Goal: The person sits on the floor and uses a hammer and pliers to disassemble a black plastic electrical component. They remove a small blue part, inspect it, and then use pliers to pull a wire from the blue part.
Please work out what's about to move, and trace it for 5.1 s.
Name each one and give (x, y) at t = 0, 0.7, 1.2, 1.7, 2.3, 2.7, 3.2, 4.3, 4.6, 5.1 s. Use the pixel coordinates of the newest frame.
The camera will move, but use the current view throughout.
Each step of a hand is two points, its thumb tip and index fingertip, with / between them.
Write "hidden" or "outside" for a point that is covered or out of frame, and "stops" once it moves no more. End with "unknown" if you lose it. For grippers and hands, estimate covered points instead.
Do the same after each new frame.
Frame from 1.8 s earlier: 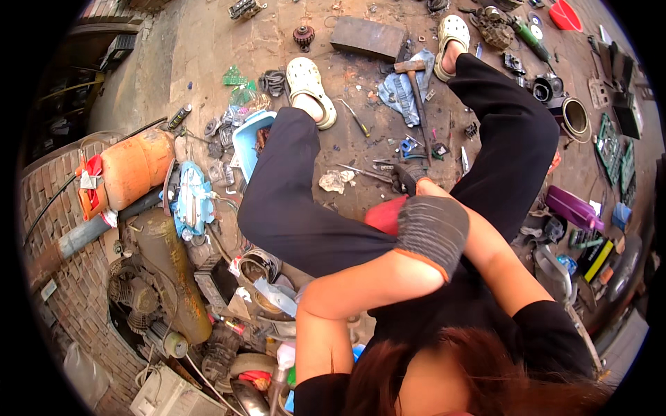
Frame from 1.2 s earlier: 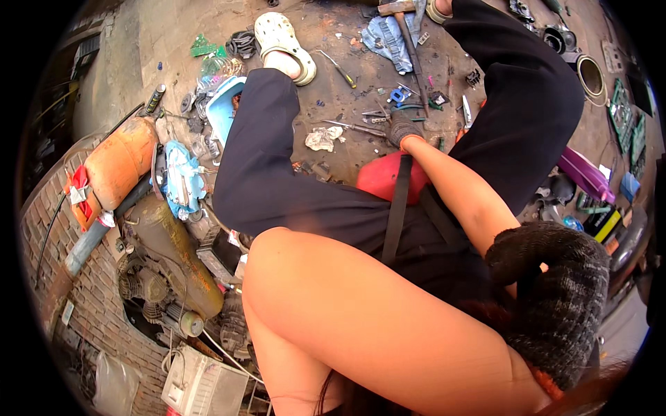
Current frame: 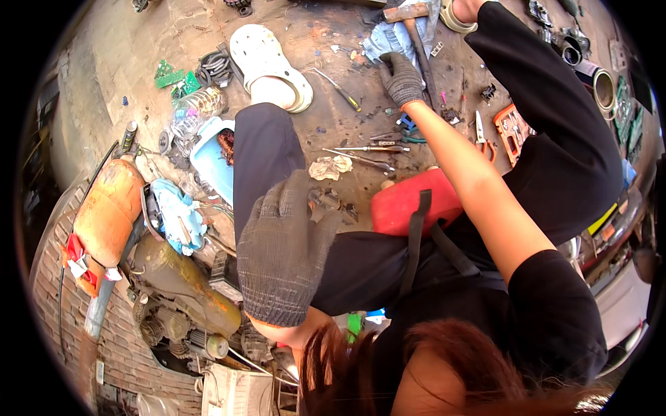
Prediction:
blue plastic bobbin with copper coil: (407, 123) (407, 123) (407, 123) (407, 123) (407, 123) (407, 123) (407, 123) (407, 123) (407, 123) (360, 113)
black plastic electrical component: (451, 115) (451, 115) (451, 115) (451, 115) (451, 115) (444, 114) (420, 231) hidden hidden (510, 141)
left hand: (336, 215)/(303, 176) (359, 221)/(331, 173) (366, 223)/(337, 174) (366, 215)/(337, 167) (352, 205)/(327, 161) (364, 182)/(341, 141) (405, 236)/(385, 190) (329, 219)/(308, 198) (323, 179)/(310, 161) (355, 179)/(335, 155)
right hand: (382, 66)/(383, 58) (357, 66)/(357, 60) (355, 53)/(352, 49) unknown

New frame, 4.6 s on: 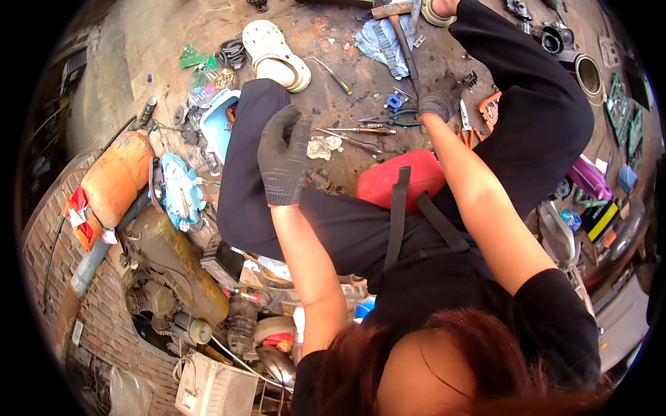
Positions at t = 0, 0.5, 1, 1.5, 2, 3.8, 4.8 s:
blue plastic bobbin with copper coil: (394, 102) (340, 74) (330, 278) (380, 321) (382, 308) (356, 226) (331, 213)
strip of white insulating tape: hidden (343, 72) (344, 241) (376, 271) (373, 271) (321, 189) (358, 222)
left hand: (304, 124)/(296, 110) (328, 116)/(312, 96) (336, 248)/(299, 263) (345, 268)/(354, 294) (355, 273)/(354, 290) (321, 209)/(308, 200) (346, 247)/(329, 243)
right hand: (421, 86)/(440, 76) (347, 82)/(345, 70) (360, 222)/(338, 232) (399, 251)/(393, 282) (393, 270)/(375, 228) (358, 191)/(340, 173) (354, 160)/(316, 159)

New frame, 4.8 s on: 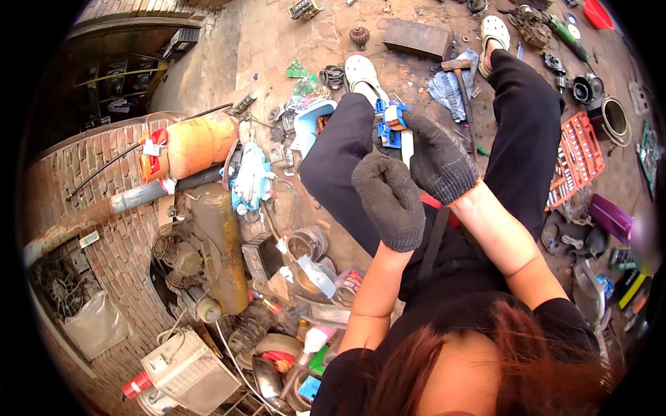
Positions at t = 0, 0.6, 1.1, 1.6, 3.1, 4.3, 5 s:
blue plastic bobbin with copper coil: (392, 122) (449, 76) (460, 100) (412, 145) (397, 140) (409, 235) (399, 226)
strip of white insulating tape: (407, 148) (437, 224) (410, 124) hidden hidden hidden hidden
left hand: (395, 165)/(384, 162) (415, 212)/(409, 204) (438, 166)/(432, 141) (391, 152)/(421, 127) (380, 159)/(372, 137) (400, 257)/(369, 256) (416, 247)/(370, 199)
right hand: (410, 114)/(388, 113) (463, 77)/(448, 75) (474, 112)/(456, 76) (431, 166)/(418, 116) (376, 306)/(345, 285) (419, 268)/(422, 210) (417, 248)/(415, 200)

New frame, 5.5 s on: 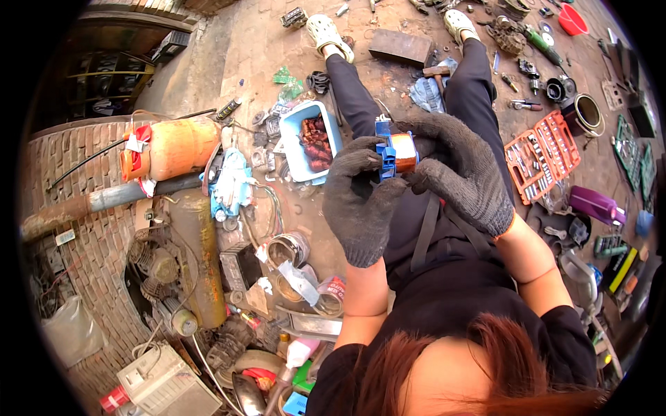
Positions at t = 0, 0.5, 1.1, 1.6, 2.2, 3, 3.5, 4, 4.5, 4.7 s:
blue plastic bobbin with copper coil: (396, 152) (386, 157) (403, 172) (399, 174) (390, 164) (403, 155) (408, 158) (414, 158) (394, 159) (394, 159)
left hand: (406, 184)/(373, 155) (405, 189)/(372, 167) (396, 185)/(372, 165) (398, 190)/(363, 159) (416, 206)/(365, 140) (416, 202)/(385, 141) (411, 178)/(399, 156) (413, 178)/(398, 147) (391, 179)/(378, 157) (366, 183)/(384, 161)
right hand: (416, 165)/(410, 136) (409, 169)/(405, 134) (413, 187)/(410, 136) (422, 182)/(408, 139) (418, 178)/(405, 128) (416, 168)/(417, 134) (413, 169)/(428, 143) (402, 182)/(423, 131) (408, 165)/(415, 167) (410, 160)/(415, 163)

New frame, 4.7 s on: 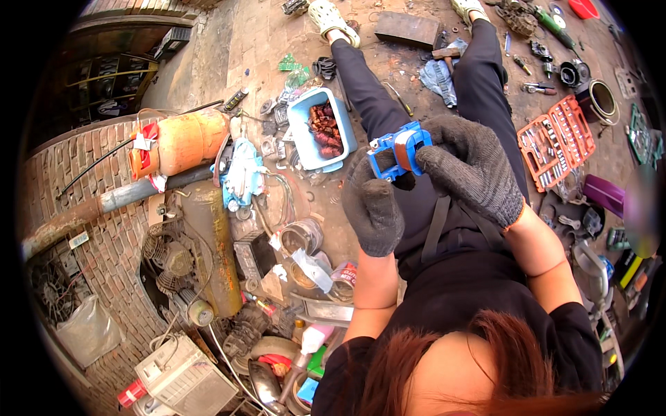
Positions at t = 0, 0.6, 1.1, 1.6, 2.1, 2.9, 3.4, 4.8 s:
blue plastic bobbin with copper coil: (401, 152) (417, 171) (421, 172) (424, 167) (340, 166) (380, 115) (379, 122) (429, 136)
green-handled long-nose pliers: hidden hidden hidden hidden (449, 127) (446, 151) (430, 109) (463, 170)
left hand: (371, 179)/(391, 153) (381, 178)/(397, 163) (386, 175)/(401, 161) (383, 188)/(389, 149) (332, 177)/(343, 155) (401, 116)/(388, 109) (408, 119)/(383, 104) (431, 142)/(423, 118)
right hand: (417, 154)/(423, 156) (400, 210)/(415, 149) (403, 205)/(419, 155) (437, 155)/(431, 134) (396, 165)/(391, 137) (449, 152)/(452, 148) (441, 124)/(438, 120) (454, 197)/(455, 168)

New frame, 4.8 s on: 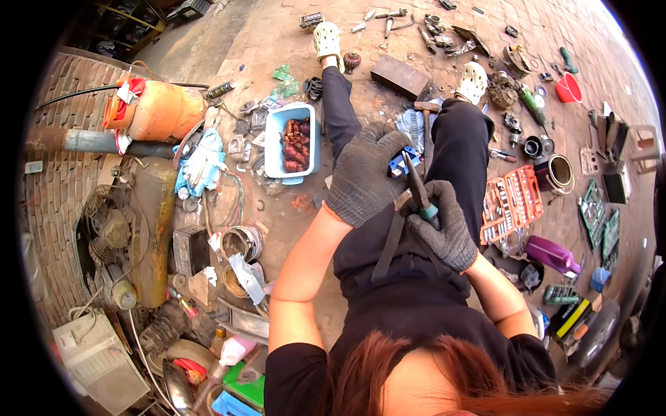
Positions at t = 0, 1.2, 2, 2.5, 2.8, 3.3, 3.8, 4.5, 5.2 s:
blue plastic bobbin with copper coil: (404, 161) (360, 150) (264, 104) (340, 109) (343, 116) (365, 131) (365, 132) (364, 149) (353, 126)
green-handled long-nose pliers: (423, 200) (386, 203) (414, 204) (403, 182) (395, 180) (403, 178) (401, 174) (396, 188) (396, 199)
left hand: (403, 167)/(404, 145) (317, 106)/(357, 120) (249, 92)/(280, 84) (306, 94)/(334, 89) (306, 88)/(338, 92) (347, 94)/(364, 107) (355, 98)/(360, 108) (351, 104)/(357, 129) (313, 90)/(346, 96)
right hand: (413, 218)/(417, 195) (378, 227)/(379, 212) (417, 224)/(406, 215) (407, 202)/(375, 195) (399, 209)/(386, 188) (408, 201)/(408, 171) (408, 196)/(412, 168) (402, 205)/(408, 180) (397, 225)/(390, 208)

